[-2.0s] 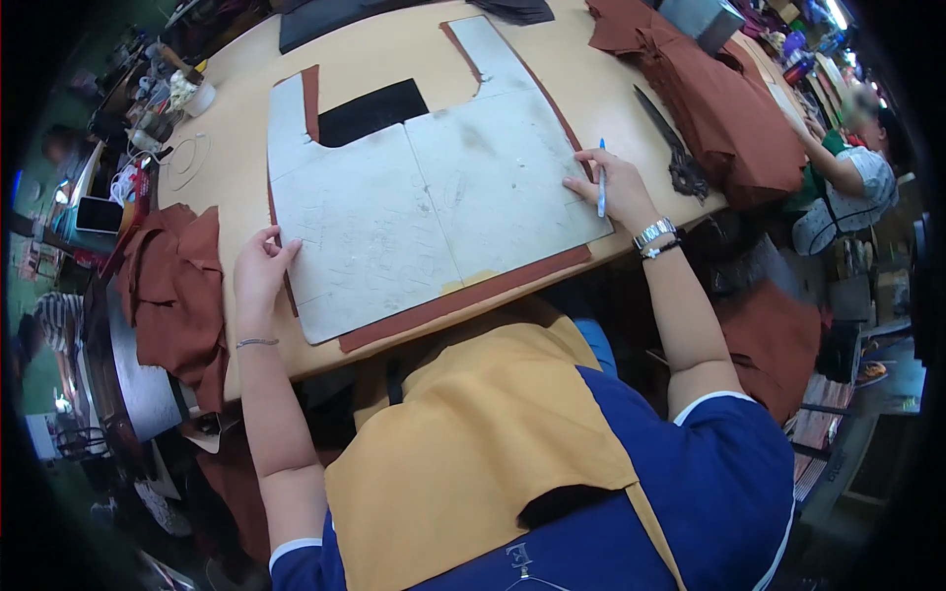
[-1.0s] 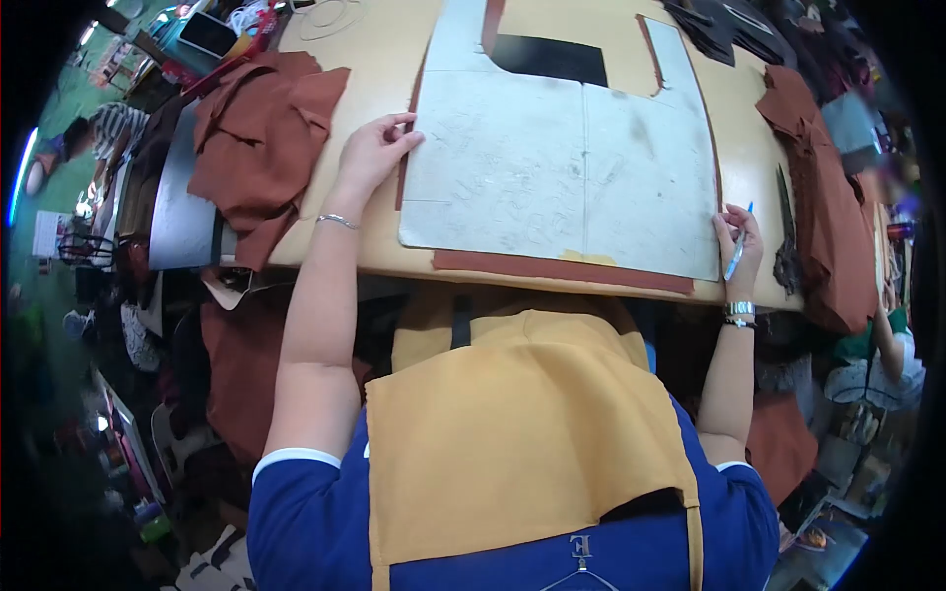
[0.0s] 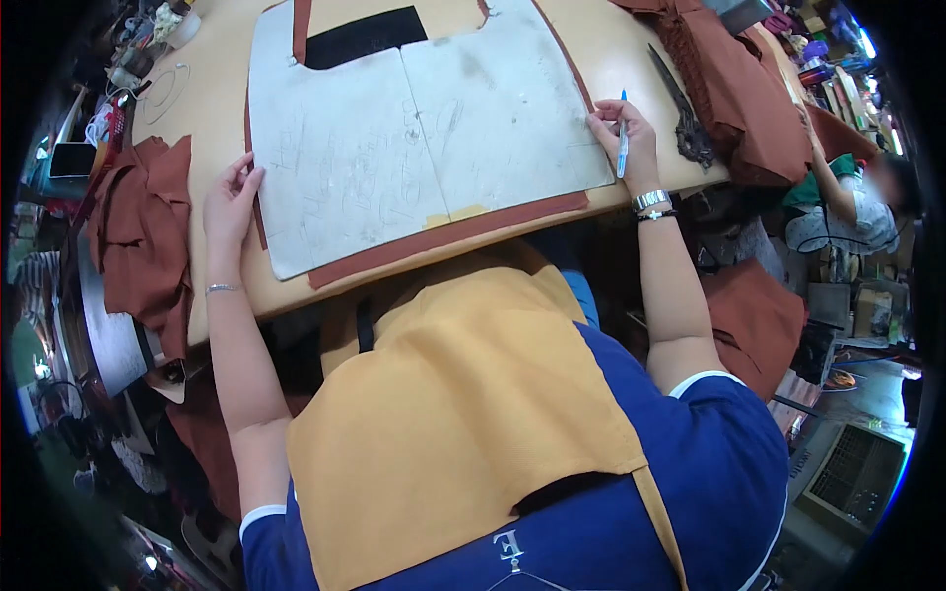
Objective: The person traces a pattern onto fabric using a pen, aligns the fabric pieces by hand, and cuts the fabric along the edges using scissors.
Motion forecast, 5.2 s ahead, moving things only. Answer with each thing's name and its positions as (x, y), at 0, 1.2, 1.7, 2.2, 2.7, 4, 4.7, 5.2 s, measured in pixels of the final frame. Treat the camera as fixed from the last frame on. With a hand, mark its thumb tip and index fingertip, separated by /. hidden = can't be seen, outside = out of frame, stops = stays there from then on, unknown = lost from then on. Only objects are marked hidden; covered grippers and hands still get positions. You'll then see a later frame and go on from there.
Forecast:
pale gray pattern template: (423, 130) (200, 230) (199, 235) (206, 235) (173, 244) (170, 235) stops
rust-brown fabric panel: (458, 232) (458, 232) (458, 232) (458, 232) (458, 232) (437, 156) (497, 196) outside
blue ballpoint pen: (622, 136) (635, 115) (620, 113) (599, 126) (603, 124) (618, 202) (761, 217) (675, 104)
left hand: (260, 170)/(252, 155) (140, 352)/(129, 344) (165, 298)/(136, 293) (150, 343)/(145, 344) (121, 354)/(117, 358) (344, 279)/(317, 243) (164, 283)/(166, 265) outside
right hand: (589, 119)/(596, 106) (635, 118)/(669, 87) (621, 111)/(635, 81) (577, 124)/(594, 104) (580, 120)/(596, 101) (579, 224)/(599, 162) (736, 176)/(739, 161) outside

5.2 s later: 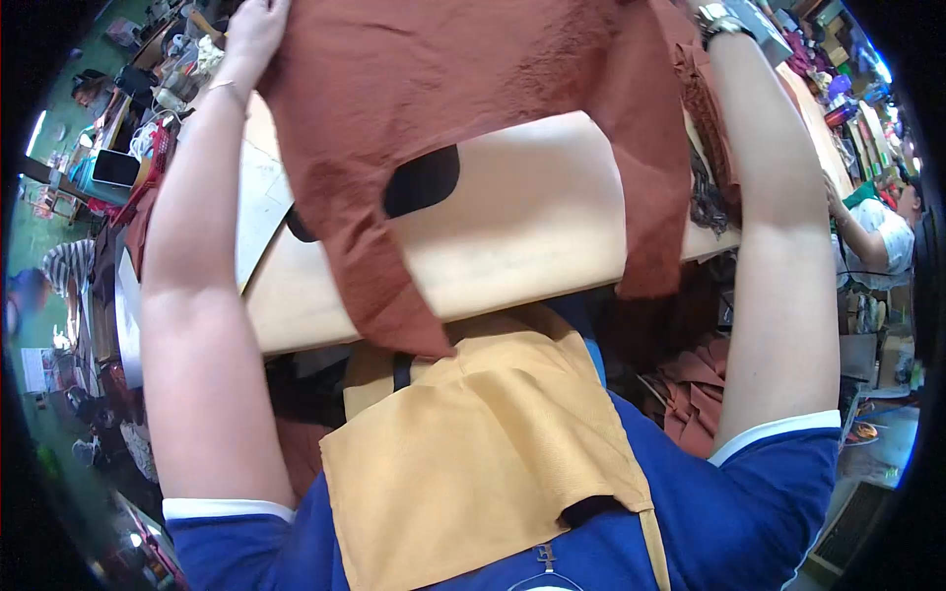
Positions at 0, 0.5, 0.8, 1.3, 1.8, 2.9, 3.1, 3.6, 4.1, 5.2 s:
rust-brown fabric panel: (451, 59) (462, 99) (457, 105) (457, 105) (454, 101) (489, 97) (484, 94) (467, 130) (508, 120) (457, 123)
blue ballpoint pen: (678, 173) (641, 122) (643, 106) stops
left hand: outside (391, 205)/(379, 163) (399, 248)/(376, 201) (397, 277)/(379, 234) (360, 209)/(356, 181) (375, 281)/(385, 248) (388, 259)/(385, 252) (435, 281)/(435, 284) (302, 176)/(342, 153) (351, 147)/(329, 107)
right hand: outside (645, 101)/(635, 85) (694, 162)/(694, 140) (567, 239)/(570, 210) (461, 332)/(449, 300) (450, 342)/(446, 297) (458, 357)/(442, 294) (463, 288)/(456, 221) (434, 302)/(385, 267) (620, 189)/(632, 167)

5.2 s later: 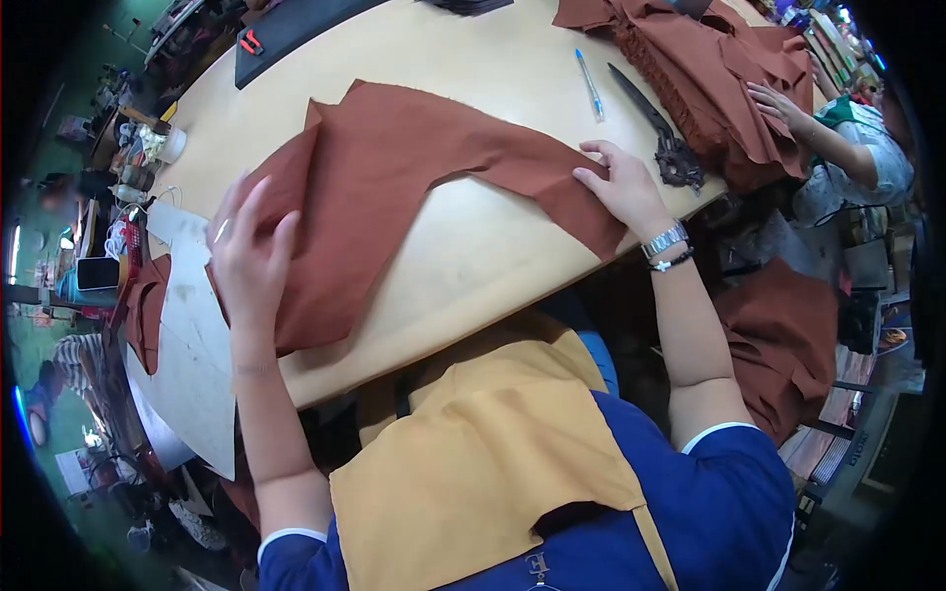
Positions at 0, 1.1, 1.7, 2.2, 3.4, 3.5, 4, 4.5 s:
rust-brown fabric panel: (387, 155) (354, 157) (332, 164) (344, 123) (376, 129) (368, 142) (319, 167) (265, 185)
left hand: (287, 215)/(256, 183) (241, 238)/(251, 218) (263, 296)/(256, 276) (269, 270)/(279, 258) (289, 165)/(268, 170) (284, 164)/(268, 167) (215, 164)/(202, 161) (375, 329)/(386, 285)
right hand: (578, 172)/(585, 145) (421, 120)/(428, 85) (431, 77)/(434, 66) (455, 59)/(457, 50) (653, 147)/(657, 128) (656, 149)/(662, 131) (653, 159)/(660, 137) (642, 148)/(649, 128)

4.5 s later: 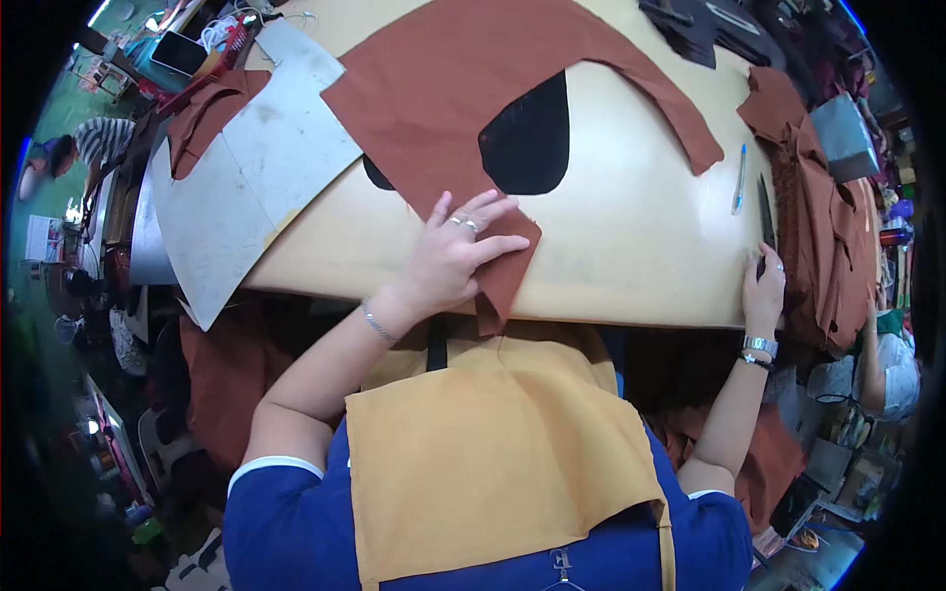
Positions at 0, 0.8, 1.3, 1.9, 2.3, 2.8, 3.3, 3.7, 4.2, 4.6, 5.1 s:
rust-brown fabric panel: (466, 66) (472, 51) (465, 53) (503, 53) (512, 60) (485, 68) (414, 71) (550, 148) (582, 150) (582, 150) (536, 136)
large dark scissors: (769, 236) (776, 253) (776, 262) (776, 262) (776, 262) (776, 262) (776, 262) (776, 262) (778, 266) (769, 289) (727, 320)
left hand: (476, 266)/(517, 233) (452, 164)/(433, 120) (483, 182)/(464, 129) (455, 117)/(435, 91) (406, 65)/(388, 59) (376, 69)/(367, 69) (298, 109)/(294, 117) (472, 318)/(464, 309) (546, 243)/(548, 228) (547, 221)/(550, 203) (433, 49)/(397, 35)
right hand: (753, 257)/(764, 245) (765, 256)/(776, 249) (644, 81)/(625, 59) (743, 198)/(751, 191) (723, 239)/(720, 230) (695, 234)/(699, 217) (552, 240)/(536, 229) (750, 125)/(752, 112) (759, 292)/(773, 287) (760, 303)/(750, 301) (727, 339)/(701, 342)

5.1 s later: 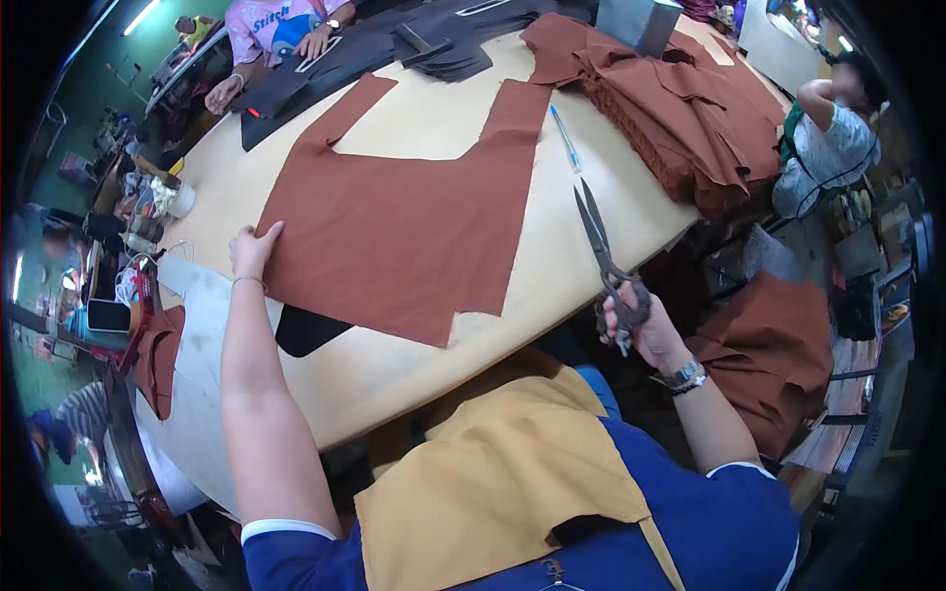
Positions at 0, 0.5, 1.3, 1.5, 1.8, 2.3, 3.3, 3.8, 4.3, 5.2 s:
rust-brown fabric panel: (392, 236) (385, 240) (367, 259) (378, 260) (387, 267) (391, 267) (399, 268) (403, 276) (416, 281) (421, 283)
large dark scissors: (609, 269) (512, 84) (552, 175) (590, 294) (583, 346) (573, 336) (579, 339) (578, 336) (576, 333) (577, 326)
left hand: (277, 225)/(249, 227) (258, 238)/(250, 244) (431, 329)/(428, 318) (435, 312)/(429, 310) (447, 305)/(443, 303) unknown
right hand: (626, 281)/(609, 301) (526, 120)/(538, 117) (574, 208)/(573, 210) (606, 317)/(604, 328) (617, 367)/(594, 387) (589, 356)/(585, 372) (590, 366)/(591, 375) (592, 359)/(591, 371) (588, 352)/(585, 366) (588, 348)/(584, 360)

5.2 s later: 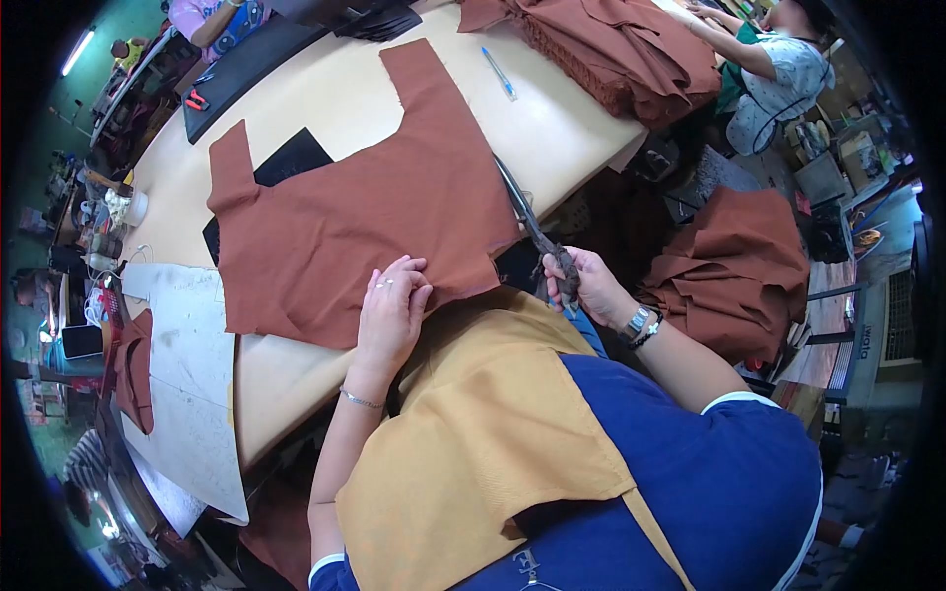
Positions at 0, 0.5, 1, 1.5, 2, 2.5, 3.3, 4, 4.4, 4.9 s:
rust-brown fabric panel: (372, 222) (375, 234) (371, 244) (369, 257) (364, 259) (368, 257) (368, 257) (381, 255) (346, 312) (329, 316)
large dark scissors: (534, 229) (534, 227) (527, 217) (521, 211) (559, 134) (563, 94) stops
left hand: (427, 289)/(420, 284) (431, 299)/(424, 294) (433, 314)/(426, 309) (420, 330)/(412, 323) (344, 351)/(308, 326) (352, 387)/(326, 367) (301, 367)/(265, 370) (288, 350)/(273, 348) (240, 393)/(245, 375) (246, 385)/(235, 376)
right hand: (550, 256)/(550, 271) (545, 248)/(546, 265) (539, 238)/(539, 254) (539, 227)/(529, 249) (574, 168)/(580, 170) (577, 126)/(589, 116) (519, 162)/(521, 148) (519, 162)/(522, 150) (498, 139)/(500, 126) (438, 120)/(439, 99)

